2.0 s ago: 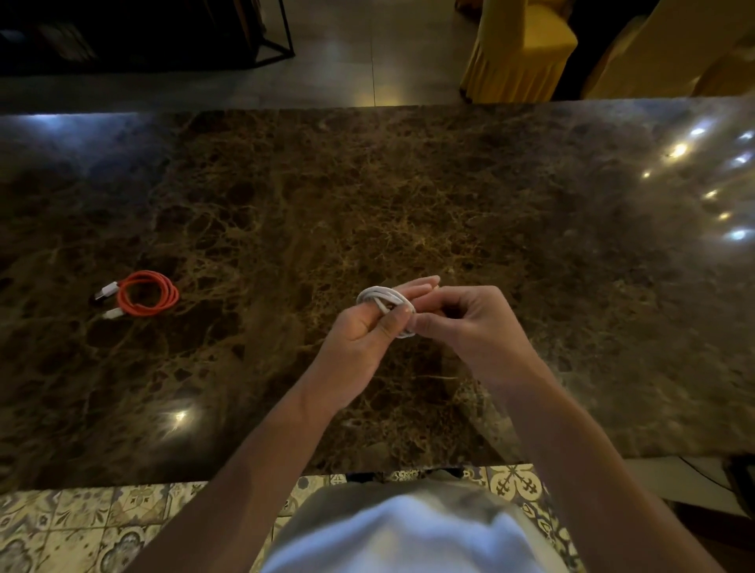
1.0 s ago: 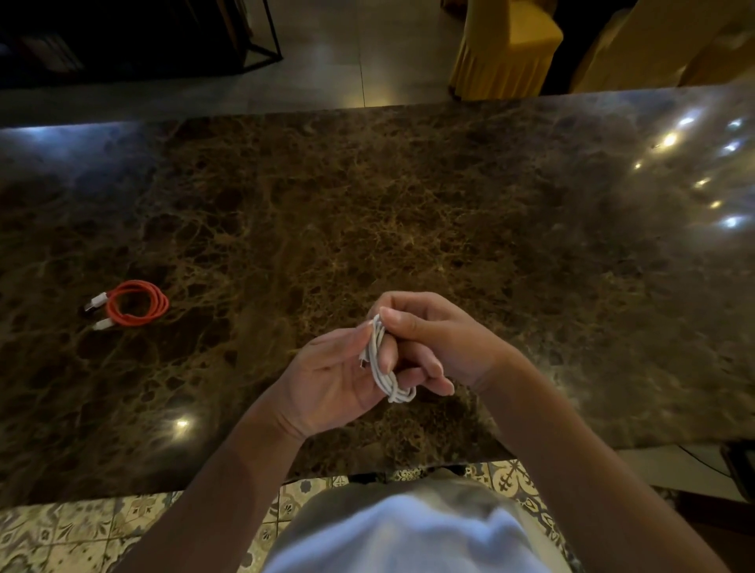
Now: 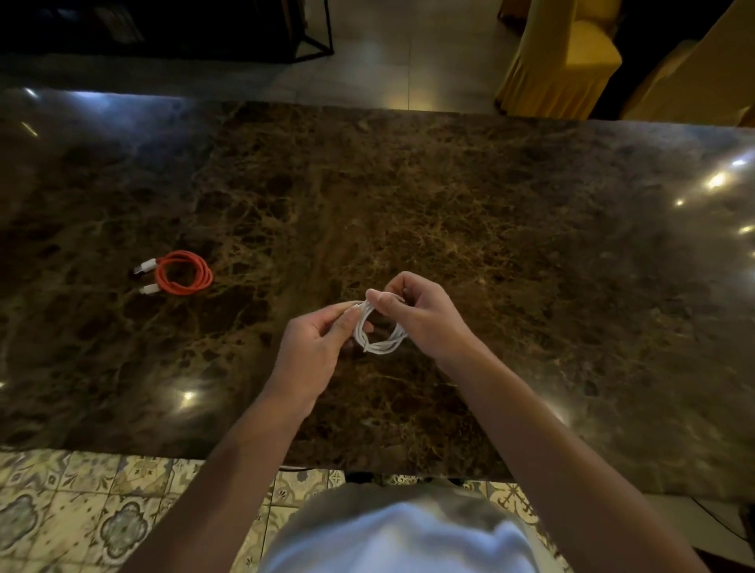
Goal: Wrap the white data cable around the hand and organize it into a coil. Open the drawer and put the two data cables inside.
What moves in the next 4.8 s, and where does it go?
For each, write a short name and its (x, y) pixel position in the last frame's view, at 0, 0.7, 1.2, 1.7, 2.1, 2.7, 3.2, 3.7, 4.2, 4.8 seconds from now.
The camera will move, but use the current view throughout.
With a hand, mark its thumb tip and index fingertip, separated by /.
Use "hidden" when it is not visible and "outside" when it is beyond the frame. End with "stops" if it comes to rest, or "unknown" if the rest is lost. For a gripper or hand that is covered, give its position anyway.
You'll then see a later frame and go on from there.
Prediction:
white data cable: (380, 326) (253, 300) stops
white drawer with black handle: hidden hidden hidden hidden hidden hidden (534, 501) (534, 501) (553, 480) (570, 532)
left hand: (354, 307)/(367, 300) (227, 283)/(229, 283) (232, 291)/(220, 283) (220, 302)/(212, 287) (229, 295)/(225, 281) (362, 309)/(364, 280) (445, 426)/(424, 364) (500, 470)/(490, 418) (544, 480)/(524, 404) (543, 482)/(523, 403)
right hand: (369, 292)/(383, 304) (246, 270)/(253, 269) (251, 276)/(262, 261) (256, 274)/(265, 258) (296, 264)/(295, 250) (425, 308)/(432, 274) (545, 465)/(548, 418) (583, 529)/(564, 523) (581, 486)/(567, 478) outside

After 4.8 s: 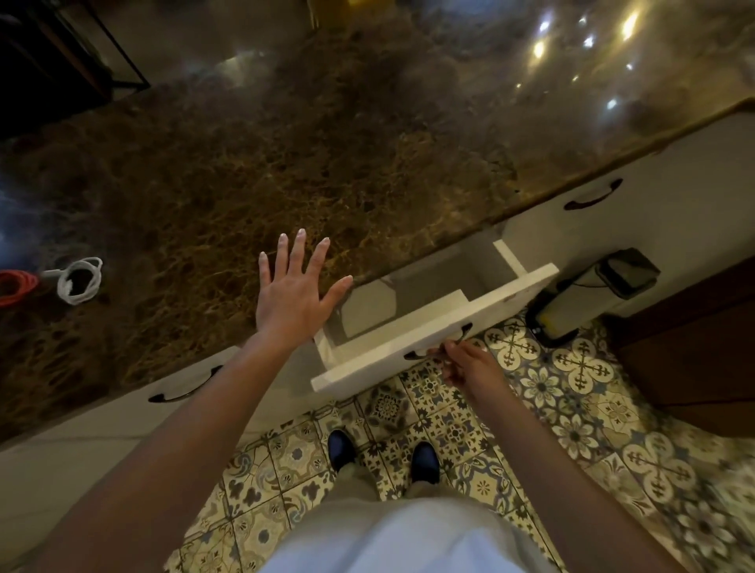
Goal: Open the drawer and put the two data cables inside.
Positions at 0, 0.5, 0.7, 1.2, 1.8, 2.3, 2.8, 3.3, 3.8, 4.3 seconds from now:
white data cable: (79, 280) (79, 280) (79, 280) (79, 280) (79, 280) (79, 280) (77, 284) (83, 288) (121, 286) (157, 283)
red data cable: (14, 286) (14, 286) (14, 286) (14, 286) (14, 286) (14, 286) (19, 287) (24, 294) (42, 288) (87, 301)
white drawer with black handle: (427, 321) (438, 347) (432, 343) stops
left hand: (345, 276)/(322, 238) (345, 277)/(322, 239) (346, 277)/(322, 240) (216, 311)/(208, 286) outside outside outside outside (3, 283)/(9, 282) (53, 295)/(58, 295)
right hand: (446, 346)/(438, 353) (469, 383)/(459, 387) (478, 379)/(473, 387) (376, 310)/(377, 294) (128, 278)/(140, 251) (74, 258)/(97, 227) (77, 269)/(92, 259) (90, 271)/(95, 266) (132, 274)/(136, 268) (158, 271)/(172, 263)

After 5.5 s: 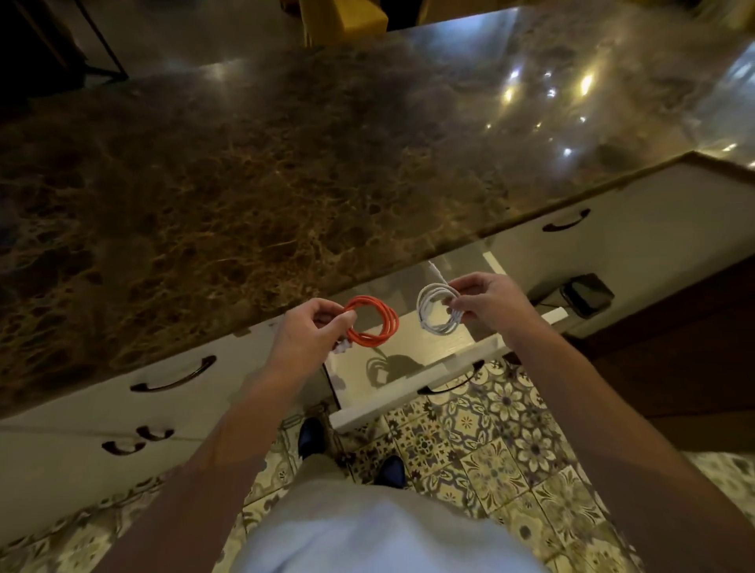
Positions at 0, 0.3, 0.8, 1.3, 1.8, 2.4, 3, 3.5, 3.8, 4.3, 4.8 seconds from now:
white data cable: (439, 307) (444, 311) (437, 317) (435, 323) (438, 327) (440, 327) (440, 327) (440, 327) hidden hidden hidden
red data cable: (369, 321) (396, 323) (395, 321) (400, 329) (398, 328) (405, 325) (405, 325) (405, 325) (405, 325) hidden hidden
white drawer with black handle: (425, 352) (425, 352) (425, 352) (425, 352) (425, 352) (425, 352) (425, 352) (426, 337) (413, 314) (400, 301) (393, 298)
left hand: (352, 310)/(346, 310) (385, 321)/(380, 317) (389, 329)/(383, 328) (391, 332)/(385, 334) (389, 337)/(382, 333) (397, 328)/(386, 320) (404, 366)/(377, 319) (424, 381)/(389, 349) (408, 341)/(370, 308) (388, 340)/(357, 307) (385, 342)/(349, 303)
right hand: (450, 305)/(447, 291) (452, 309)/(453, 300) (449, 319)/(448, 318) (447, 323)/(439, 318) (436, 314)/(442, 313) (434, 306)/(442, 308) (484, 327)/(506, 283) (482, 347)/(497, 303) (464, 311)/(477, 270) (435, 297)/(455, 254) (424, 311)/(444, 265)

